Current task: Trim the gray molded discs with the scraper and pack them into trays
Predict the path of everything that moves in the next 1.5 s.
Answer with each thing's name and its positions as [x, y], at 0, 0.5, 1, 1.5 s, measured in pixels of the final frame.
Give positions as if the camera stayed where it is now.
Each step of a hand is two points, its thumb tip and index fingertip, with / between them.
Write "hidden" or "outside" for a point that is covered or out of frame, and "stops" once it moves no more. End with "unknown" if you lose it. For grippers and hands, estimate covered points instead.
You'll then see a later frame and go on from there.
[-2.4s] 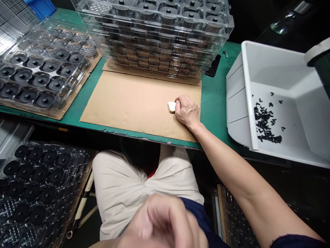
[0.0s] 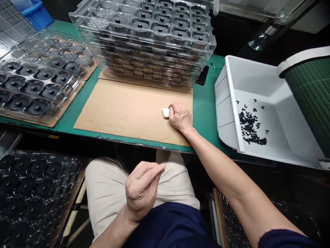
left hand: [159, 172]/[168, 166] [156, 177]/[167, 172] [160, 176]/[169, 172] [167, 186]/[171, 180]

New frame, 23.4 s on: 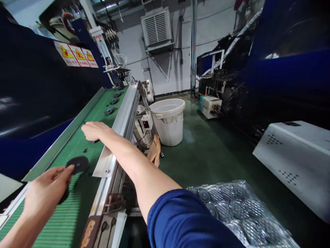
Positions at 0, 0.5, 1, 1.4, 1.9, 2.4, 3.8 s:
gray molded disc: [94, 139] [34, 193] outside hidden hidden hidden hidden

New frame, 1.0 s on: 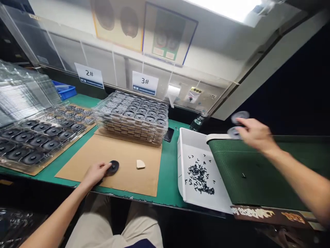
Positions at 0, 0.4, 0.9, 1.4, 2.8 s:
cream scraper: [140, 164] [140, 164] [140, 164] [140, 164] [118, 195]
gray molded disc: hidden hidden [95, 190] [92, 209] [109, 188]
gray molded disc: [236, 132] [127, 155] stops
gray molded disc: [240, 117] [132, 143] [133, 146] stops
left hand: [111, 162]/[105, 171] [113, 166]/[111, 169] [101, 168]/[102, 176] [78, 218]/[100, 192] [107, 194]/[107, 176]
right hand: [234, 122]/[231, 123] [124, 150]/[125, 146] [102, 186]/[106, 185] [98, 198]/[102, 208] [126, 196]/[117, 193]

